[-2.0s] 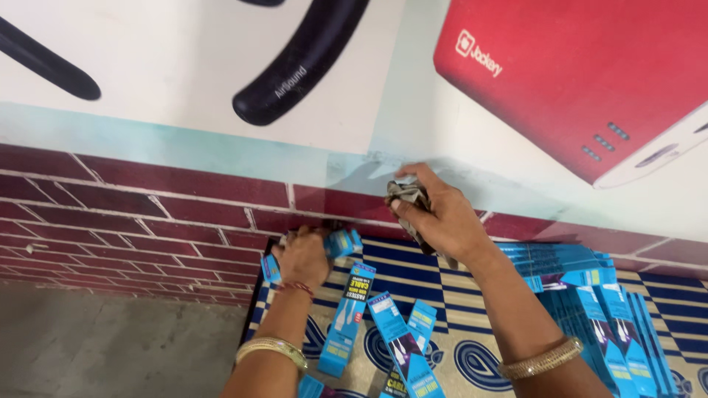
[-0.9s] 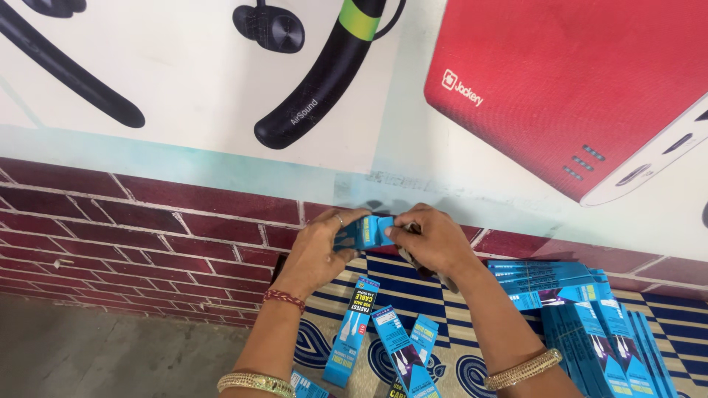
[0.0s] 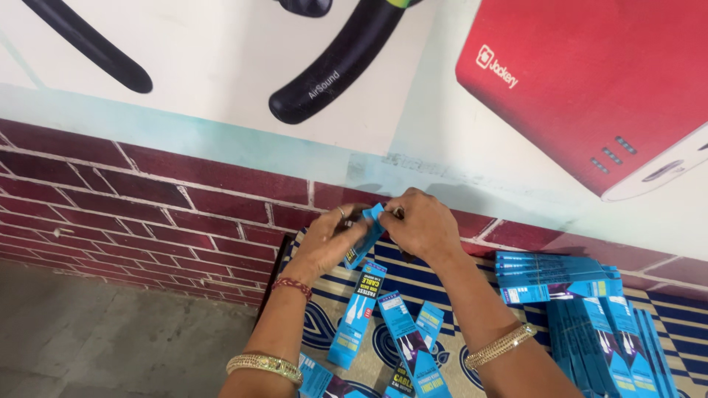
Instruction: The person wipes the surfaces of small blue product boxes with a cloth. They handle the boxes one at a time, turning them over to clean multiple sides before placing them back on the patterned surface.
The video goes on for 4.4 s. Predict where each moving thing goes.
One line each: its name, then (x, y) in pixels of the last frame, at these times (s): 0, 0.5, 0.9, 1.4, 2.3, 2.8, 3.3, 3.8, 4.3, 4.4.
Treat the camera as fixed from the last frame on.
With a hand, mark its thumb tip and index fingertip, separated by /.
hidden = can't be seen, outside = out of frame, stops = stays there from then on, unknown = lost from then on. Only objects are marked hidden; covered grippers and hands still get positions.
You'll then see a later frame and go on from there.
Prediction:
crumpled grey-brown patterned cloth: (397, 212) (396, 217) (395, 213) (398, 215) (395, 224) (405, 234) (408, 227) (402, 237) (403, 243) (403, 245)
small blue cable box: (364, 237) (364, 237) (366, 235) (368, 237) (365, 242) (345, 247) (333, 234) (331, 248) (316, 265) (316, 265)
left hand: (371, 222)/(365, 208) (368, 224)/(367, 213) (369, 225)/(370, 215) (375, 227)/(370, 218) (364, 217)/(364, 217) (364, 213)/(360, 208) (337, 229)/(328, 218) (334, 247)/(327, 228) (376, 290)/(362, 253) (372, 291)/(361, 256)
right hand: (381, 218)/(387, 216) (379, 222)/(390, 221) (381, 218)/(390, 216) (387, 221)/(395, 218) (389, 230)/(389, 215) (390, 220)/(391, 212) (393, 207)/(394, 202) (406, 213)/(404, 212) (397, 271)/(391, 242) (402, 272)/(390, 243)

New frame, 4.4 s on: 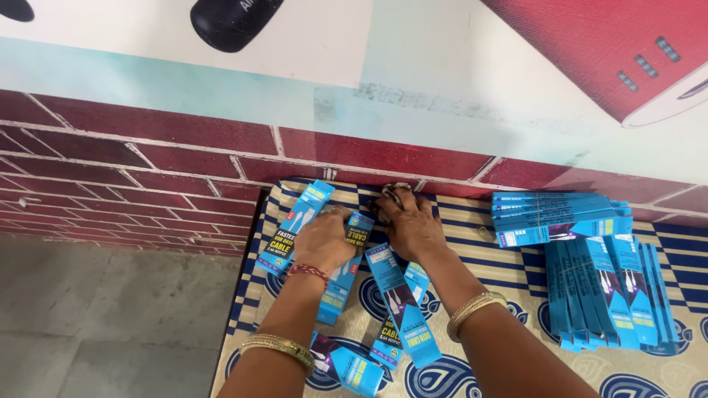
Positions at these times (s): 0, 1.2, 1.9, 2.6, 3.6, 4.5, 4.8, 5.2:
crumpled grey-brown patterned cloth: (391, 200) (396, 112) (387, 82) (403, 44) (393, 54) (370, 65) (339, 120) (374, 141)
small blue cable box: (343, 269) (361, 232) (375, 242) (359, 193) (349, 163) (349, 184) (344, 185) (347, 158)
left hand: (357, 252)/(345, 215) (367, 141)/(397, 144) (371, 94)/(420, 91) (344, 73)/(392, 87) (332, 63)/(369, 73) (348, 68)/(376, 86) (336, 69)/(369, 78) (328, 78)/(365, 85)
right hand: (390, 229)/(376, 198) (383, 155)/(390, 100) (368, 124)/(377, 53) (408, 90)/(414, 22) (390, 96)/(399, 38) (372, 97)/(374, 41) (352, 170)/(345, 119) (382, 166)/(381, 116)

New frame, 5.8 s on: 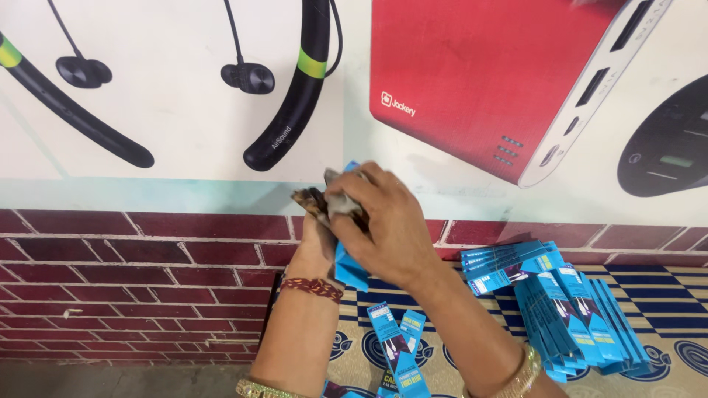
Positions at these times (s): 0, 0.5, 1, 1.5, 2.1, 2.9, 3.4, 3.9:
crumpled grey-brown patterned cloth: (331, 201) (316, 194) (339, 200) (387, 160) (343, 197) (344, 209) (342, 196) (327, 229)
small blue cable box: (348, 238) (335, 234) (334, 224) (348, 231) (339, 233) (330, 225) (334, 232) (294, 217)
left hand: (331, 183)/(356, 181) (314, 166)/(341, 164) (319, 181)/(339, 177) (332, 185)/(357, 188) (324, 187)/(340, 184) (315, 183)/(331, 185) (317, 186)/(339, 183) (279, 188)/(300, 183)
right hand: (343, 217)/(339, 197) (330, 210)/(322, 187) (325, 205)/(342, 193) (393, 138)/(405, 111) (332, 206)/(337, 188) (338, 228)/(342, 209) (335, 211)/(335, 191) (329, 252)/(312, 227)

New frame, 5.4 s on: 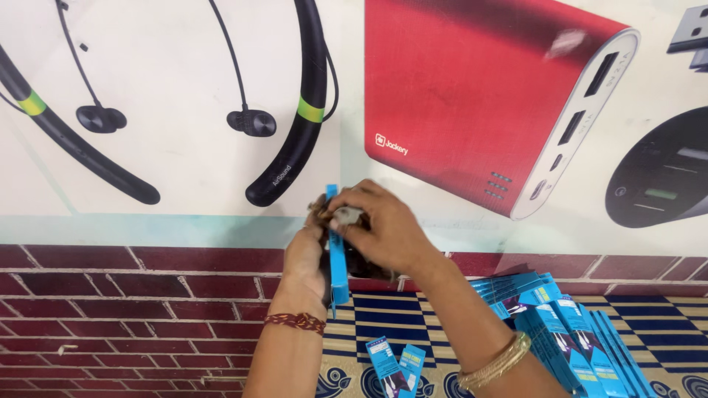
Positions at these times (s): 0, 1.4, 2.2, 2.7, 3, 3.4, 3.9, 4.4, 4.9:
crumpled grey-brown patterned cloth: (347, 227) (338, 205) (345, 191) (329, 238) (343, 196) (307, 247) (326, 210) (337, 241) (332, 225)
small blue cable box: (336, 248) (341, 267) (337, 250) (330, 229) (337, 251) (313, 234) (331, 260) (323, 252) (316, 247)
left hand: (315, 217)/(327, 195) (338, 223)/(355, 225) (336, 214)/(353, 212) (313, 210)/(323, 206) (337, 217)/(351, 220) (314, 214)/(329, 212) (327, 209)/(337, 211) (306, 217)/(320, 212) (301, 216)/(322, 208)
right hand: (334, 230)/(327, 209) (337, 220)/(337, 200) (344, 208)/(344, 186) (329, 253)/(329, 232) (342, 210)/(342, 190) (313, 259)/(311, 238) (330, 225)/(330, 205) (333, 251)/(328, 234) (340, 244)/(334, 213)

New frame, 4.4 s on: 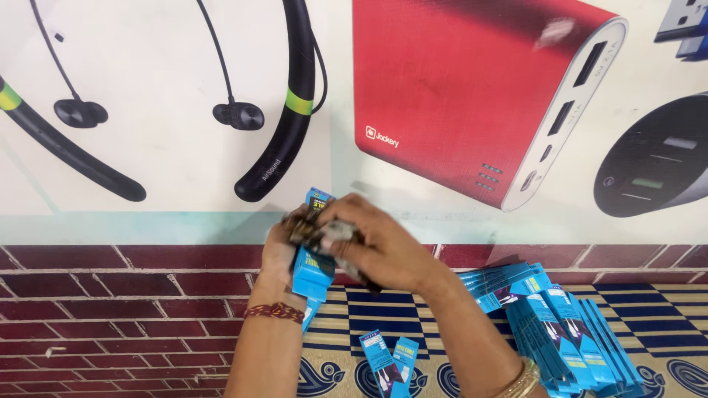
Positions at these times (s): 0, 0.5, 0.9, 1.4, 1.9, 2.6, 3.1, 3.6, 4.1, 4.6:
crumpled grey-brown patterned cloth: (329, 234) (322, 219) (302, 226) (317, 218) (291, 240) (295, 243) (348, 215) (319, 202) (333, 239) (325, 208)
small blue cable box: (315, 247) (307, 242) (308, 242) (284, 222) (290, 264) (281, 258) (283, 230) (321, 235) (314, 217) (318, 230)
left hand: (297, 211)/(311, 206) (291, 210)/(312, 202) (276, 205)/(300, 193) (267, 180)/(288, 182) (268, 217)/(287, 210) (256, 213)/(277, 208) (265, 210)/(284, 203) (300, 208)/(319, 203) (299, 206)/(307, 191) (306, 196)/(317, 195)
right hand: (325, 245)/(319, 227) (331, 238)/(324, 207) (316, 246)/(303, 219) (324, 231)/(317, 209) (306, 263)/(287, 234) (310, 262)/(286, 236) (339, 231)/(335, 207) (323, 218)/(316, 187) (327, 256)/(320, 233) (324, 223)/(320, 197)

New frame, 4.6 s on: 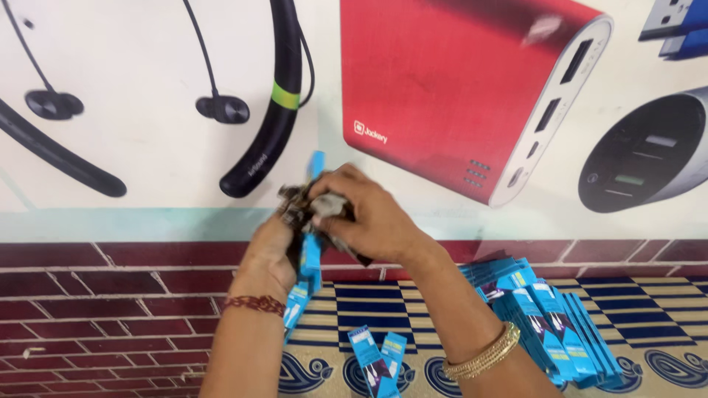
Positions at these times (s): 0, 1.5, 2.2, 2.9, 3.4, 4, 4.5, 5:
crumpled grey-brown patterned cloth: (319, 211) (314, 238) (301, 254) (312, 241) (295, 250) (298, 244) (303, 255) (290, 259)
small blue cable box: (312, 232) (312, 233) (303, 235) (301, 237) (302, 241) (290, 236) (288, 238) (296, 229)
left hand: (300, 198)/(311, 197) (296, 192)/(315, 195) (284, 202)/(306, 209) (287, 198)/(307, 207) (278, 219)/(298, 210) (276, 201)/(296, 209) (277, 202)/(301, 210) (281, 206)/(301, 204)
right hand: (318, 226)/(314, 199) (314, 252)/(309, 227) (306, 273)/(299, 243) (308, 258)/(304, 228) (307, 265)/(298, 240) (294, 258)/(294, 235) (306, 281)/(290, 266) (291, 276)/(282, 255)

